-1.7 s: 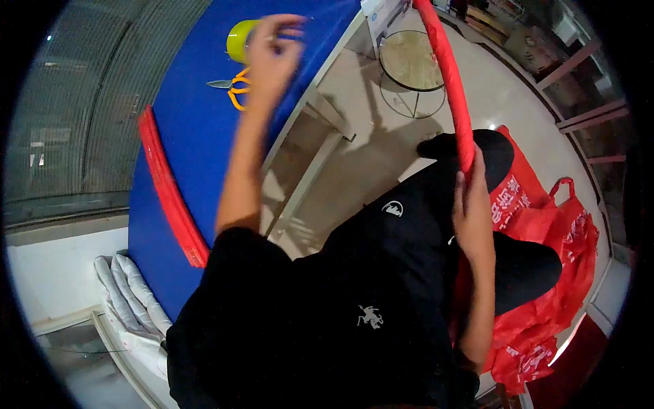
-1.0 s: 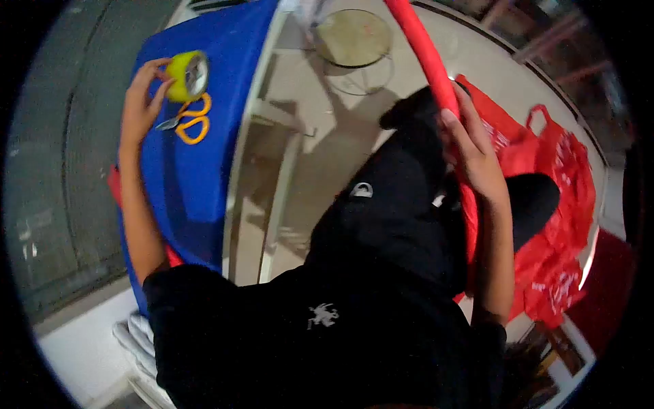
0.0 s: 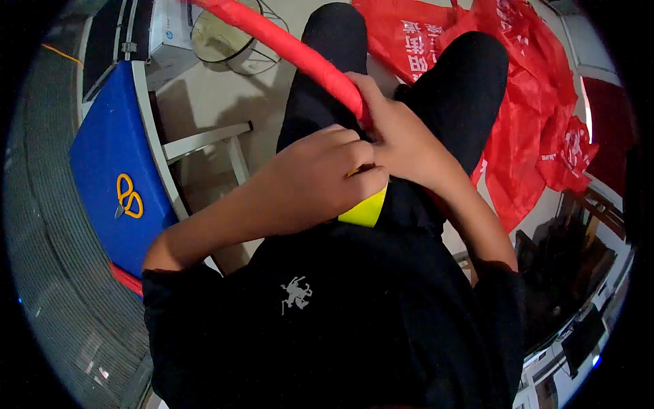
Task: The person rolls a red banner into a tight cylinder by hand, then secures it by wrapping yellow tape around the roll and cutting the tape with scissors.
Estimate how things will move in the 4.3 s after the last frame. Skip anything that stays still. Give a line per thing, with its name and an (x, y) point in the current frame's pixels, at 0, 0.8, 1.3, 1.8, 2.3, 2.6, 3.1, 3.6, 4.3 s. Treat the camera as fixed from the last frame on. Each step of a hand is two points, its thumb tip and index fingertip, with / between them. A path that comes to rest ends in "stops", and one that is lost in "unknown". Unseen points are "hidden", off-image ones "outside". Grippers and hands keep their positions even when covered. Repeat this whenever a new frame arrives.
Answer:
rolled red banner: (360, 108) (397, 110) (391, 147) (373, 154) (368, 155) (371, 155) (377, 169) (363, 169) (358, 194)
yellow tape roll: (364, 201) (374, 149) (371, 167) (361, 171) (365, 144) (376, 148) stops
left hand: (361, 189)/(378, 179) (360, 181)/(372, 168) (365, 167)/(377, 149) (358, 143)/(353, 127) (358, 137)/(364, 126) (338, 183)/(350, 140) (349, 195)/(360, 145) (346, 184)/(328, 155) (321, 197)/(323, 173)
right hand: (338, 133)/(349, 82) (420, 121)/(391, 75) (407, 153)/(363, 130) (401, 160)/(381, 118) (408, 168)/(383, 146) (407, 167)/(390, 146) (409, 182)/(395, 160) (387, 188)/(383, 154) (372, 210)/(394, 186)

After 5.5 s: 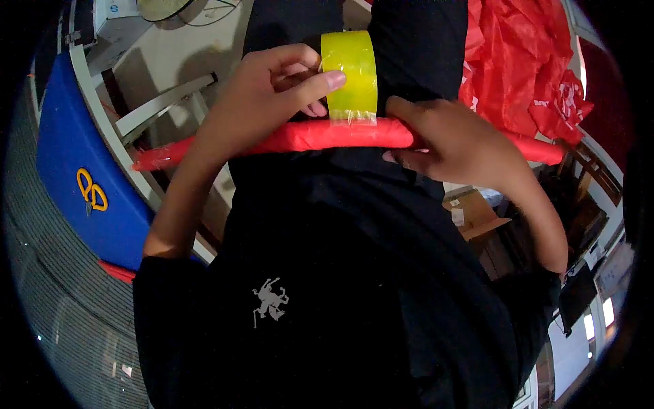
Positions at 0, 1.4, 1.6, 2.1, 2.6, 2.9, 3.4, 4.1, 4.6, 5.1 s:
rolled red banner: (349, 133) (325, 121) (325, 121) (325, 121) (325, 121) (325, 121) (358, 109) (366, 109) (379, 105) (364, 101)
yellow tape roll: (349, 74) (357, 89) (359, 88) (359, 69) (366, 47) stops
left hand: (334, 81)/(327, 85) (344, 56)/(355, 24) (343, 62)/(355, 31) (353, 54)/(389, 29) (349, 25)/(370, 13) (315, 66)/(320, 39) (332, 135)/(332, 96) (300, 110)/(320, 63) (319, 140)/(299, 131) (305, 79)/(313, 66)
right hand: (401, 156)/(396, 127) (363, 65)/(345, 52) (361, 66)/(345, 51) (387, 95)/(373, 66) (377, 196)/(366, 179) (383, 206)/(370, 195) (442, 138)/(439, 67) (424, 173)/(408, 130) (448, 102)/(434, 85) (409, 154)/(414, 145)

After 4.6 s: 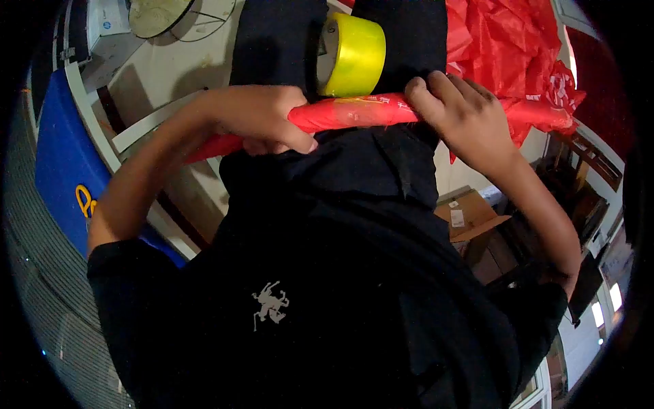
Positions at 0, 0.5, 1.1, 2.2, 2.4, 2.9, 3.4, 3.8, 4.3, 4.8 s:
rolled red banner: (363, 110) (348, 107) (379, 98) (374, 73) (368, 75) (369, 98) (363, 119) (489, 11) (366, 156) (348, 140)
yellow tape roll: (352, 55) (352, 55) (352, 55) (352, 55) (352, 55) (356, 56) (360, 21) (370, 93) (367, 98) (337, 44)
left hand: (308, 149)/(289, 142) (292, 90)/(298, 77) (325, 158)/(287, 154) (289, 91)/(293, 75) (282, 102)/(280, 90) (345, 51)/(327, 63) outside (368, 135)/(363, 85) (349, 101)/(371, 54) outside
right hand: (434, 102)/(419, 86) (399, 158)/(403, 148) (446, 79)/(434, 68) (451, 92)/(445, 62) (437, 89)/(433, 65) (439, 102)/(430, 81) (405, 141)/(419, 113) (472, 40)/(448, 28) (401, 184)/(405, 151) (405, 154)/(409, 149)

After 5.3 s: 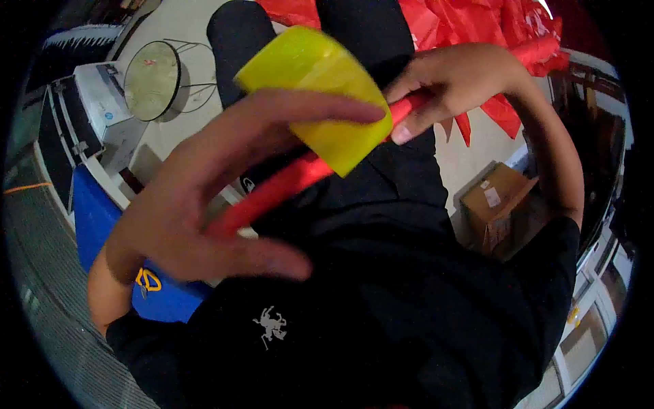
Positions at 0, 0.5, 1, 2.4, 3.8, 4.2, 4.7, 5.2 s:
rolled red banner: (393, 112) (315, 32) (289, 29) (327, 140) (237, 134) (223, 142) (318, 137) (144, 190)
yellow tape roll: (315, 97) (313, 94) (274, 108) (291, 91) (218, 89) (207, 87) (168, 130) (168, 130)
orange-handled scissors: (147, 281) (147, 281) (147, 281) (147, 281) (147, 281) (147, 281) (147, 281) (162, 291)
left hand: (296, 294)/(345, 120) (346, 183)/(310, 173) (316, 179)/(294, 107) (304, 153)/(328, 103) (219, 136)/(207, 126) (213, 139)/(208, 131) (228, 130)/(211, 125) (220, 163)/(212, 148)
right hand: (404, 146)/(413, 130) (369, 53)/(363, 40) (352, 51)/(340, 20) (366, 146)/(370, 118) (208, 81)/(227, 98) (195, 88)/(213, 92) (131, 291)/(124, 285) (170, 301)/(173, 282)

